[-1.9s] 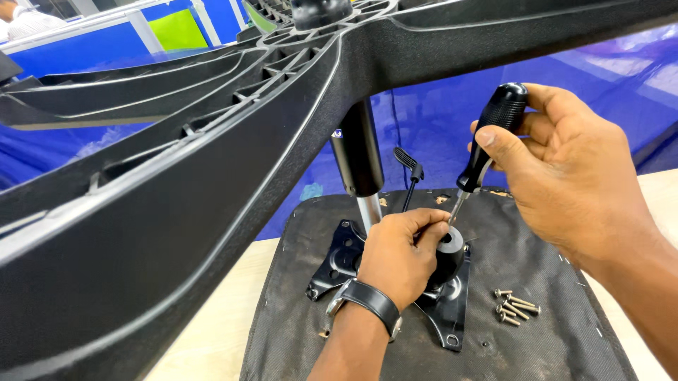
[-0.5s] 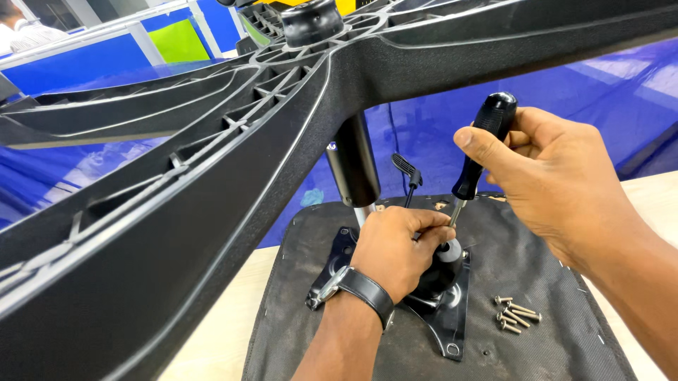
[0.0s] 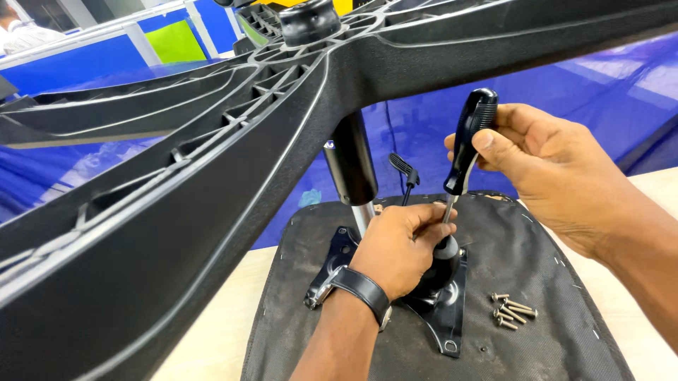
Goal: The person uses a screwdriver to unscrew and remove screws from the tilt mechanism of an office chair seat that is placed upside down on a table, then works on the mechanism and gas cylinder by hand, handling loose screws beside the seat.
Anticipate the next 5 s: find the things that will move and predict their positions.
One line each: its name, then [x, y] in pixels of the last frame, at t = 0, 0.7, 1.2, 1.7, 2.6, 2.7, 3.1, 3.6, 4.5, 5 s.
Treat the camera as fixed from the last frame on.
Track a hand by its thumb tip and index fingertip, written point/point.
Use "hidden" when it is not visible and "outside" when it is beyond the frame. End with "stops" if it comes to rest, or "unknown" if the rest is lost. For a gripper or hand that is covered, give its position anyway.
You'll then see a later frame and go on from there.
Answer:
black-handled screwdriver: [463, 167] [456, 167] [446, 165] [442, 167] [458, 166] [457, 167] [471, 166] [452, 166] [461, 168] [464, 167]
right hand: [481, 136]/[461, 132] [451, 134]/[453, 140] [443, 139]/[438, 123] [438, 144]/[432, 141] [449, 139]/[452, 135] [452, 140]/[451, 132] [488, 138]/[467, 130] [457, 128]/[436, 132] [450, 144]/[456, 149] [464, 140]/[454, 133]

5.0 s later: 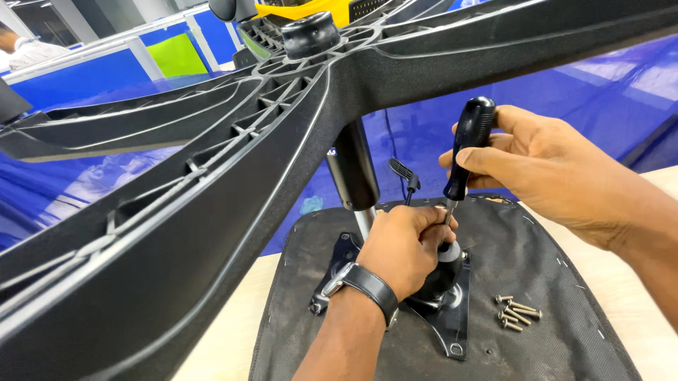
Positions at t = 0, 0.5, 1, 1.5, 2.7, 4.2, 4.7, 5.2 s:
black-handled screwdriver: [461, 173] [467, 171] [448, 174] [458, 172] [442, 172] [454, 171] [441, 176] [441, 173]
left hand: [442, 225]/[449, 228] [447, 229]/[444, 225] [445, 185]/[458, 181] [478, 195]/[448, 185] [449, 181]/[461, 181] [476, 188]/[456, 186] [447, 194]/[458, 195] [462, 194]/[433, 188]
right hand: [460, 147]/[451, 140] [460, 134]/[462, 135] [462, 143]/[443, 138] [449, 134]/[463, 113] [459, 133]/[444, 127] [445, 128]/[457, 155] [452, 134]/[437, 123] [428, 141]/[446, 164]

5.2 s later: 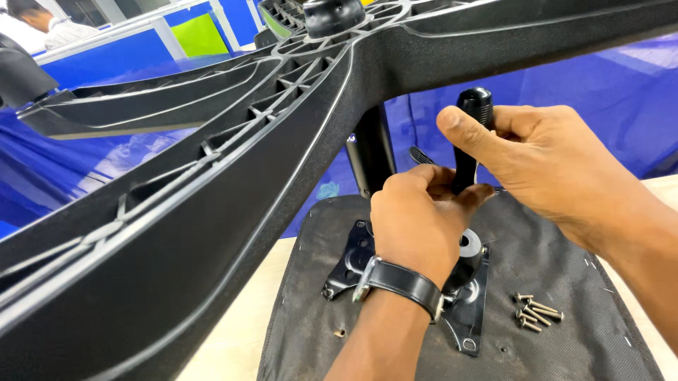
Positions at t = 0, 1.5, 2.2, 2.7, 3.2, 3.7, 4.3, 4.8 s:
black-handled screwdriver: [466, 166] [489, 166] [486, 164] [472, 167] [472, 167] [494, 151] [485, 163] [484, 164]
left hand: [488, 188]/[456, 181] [494, 186]/[494, 192] [501, 176]/[488, 174] [484, 187]/[481, 198] [495, 197]/[456, 198] [462, 177]/[452, 166] [479, 182]/[491, 185] [493, 177]/[497, 179]
right hand: [454, 132]/[471, 157] [524, 120]/[490, 118] [486, 129]/[482, 138] [498, 131]/[467, 137] [458, 140]/[467, 148] [510, 106]/[496, 98] [496, 123]/[482, 117] [492, 122]/[484, 125]

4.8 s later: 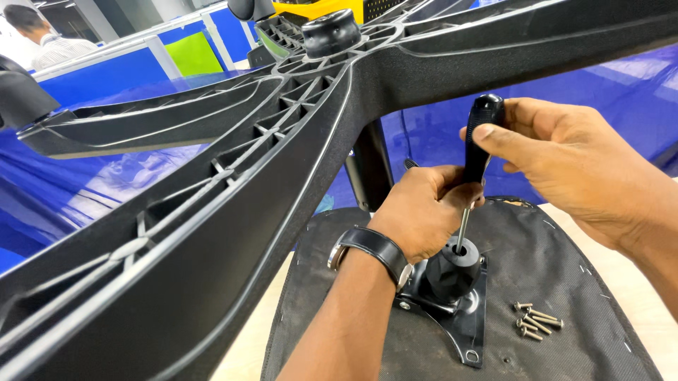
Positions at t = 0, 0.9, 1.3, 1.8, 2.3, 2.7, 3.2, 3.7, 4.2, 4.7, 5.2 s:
black-handled screwdriver: [475, 171] [450, 176] [455, 168] [469, 168] [461, 177] [469, 176] [470, 173] [458, 178] [457, 180] [471, 174] [453, 175]
left hand: [483, 184]/[487, 186] [474, 195]/[444, 205] [465, 181]/[474, 180] [480, 184]/[475, 174] [481, 200]/[467, 208] [467, 198]/[481, 206] [473, 196]/[476, 203] [467, 201]/[460, 217] [484, 190]/[451, 191] [467, 188]/[482, 187] [470, 186]/[463, 187]
right hand: [480, 131]/[473, 133] [452, 148]/[438, 148] [469, 135]/[449, 138] [459, 140]/[499, 158] [454, 158]/[449, 157] [469, 152]/[452, 144] [452, 148]/[466, 160] [444, 159]/[451, 167] [437, 155]/[460, 161] [472, 139]/[463, 140] [461, 133]/[432, 141]

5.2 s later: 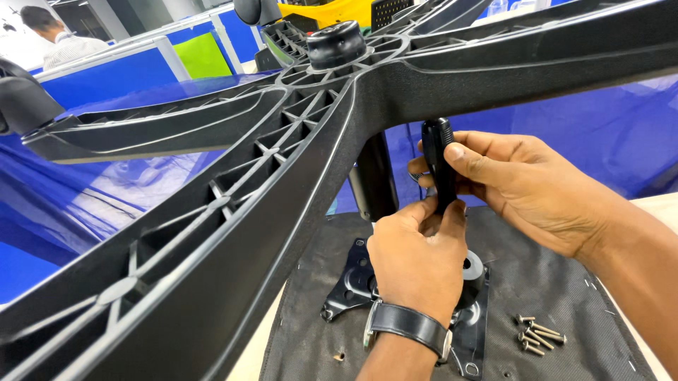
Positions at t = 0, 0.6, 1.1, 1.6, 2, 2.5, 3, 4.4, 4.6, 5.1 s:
black-handled screwdriver: [445, 187] [460, 184] [455, 187] [456, 185] [467, 185] [452, 186] [474, 184] [476, 184] [464, 189] [471, 185]
left hand: [461, 200]/[455, 200] [453, 199]/[467, 193] [464, 210]/[462, 203] [477, 214]/[445, 217] [465, 206]/[476, 196] [466, 201]/[453, 207] [456, 194]/[470, 189] [490, 217]/[459, 204] [465, 192]/[476, 204] [486, 206]/[465, 186]
right hand: [453, 147]/[425, 153] [450, 142]/[456, 145] [464, 144]/[440, 145] [437, 156]/[457, 168] [470, 156]/[463, 156] [454, 150]/[433, 149] [458, 154]/[463, 158] [472, 164]/[476, 175] [470, 171]/[459, 160] [468, 165]/[478, 173]

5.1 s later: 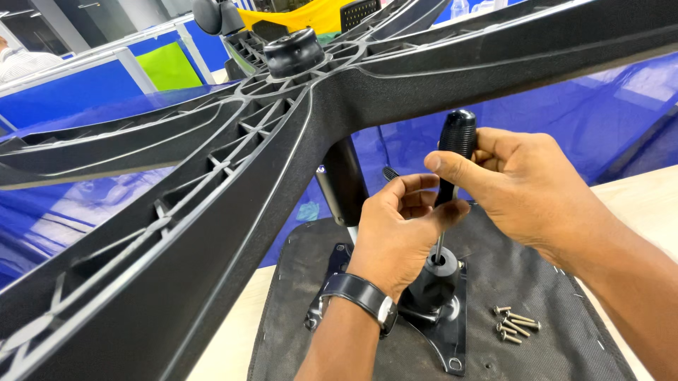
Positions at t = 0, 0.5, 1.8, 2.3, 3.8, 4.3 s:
black-handled screwdriver: [448, 183] [445, 185] [461, 177] [508, 231] [502, 294] [490, 297]
left hand: [462, 204]/[442, 184] [464, 214]/[428, 216] [432, 189]/[434, 190] [452, 293]/[407, 246] [445, 298]/[423, 254] [463, 286]/[412, 256]
right hand: [444, 164]/[454, 171] [438, 163]/[443, 172] [444, 148]/[450, 158] [465, 199]/[486, 210] [462, 262]/[475, 275] [445, 240]/[457, 271]

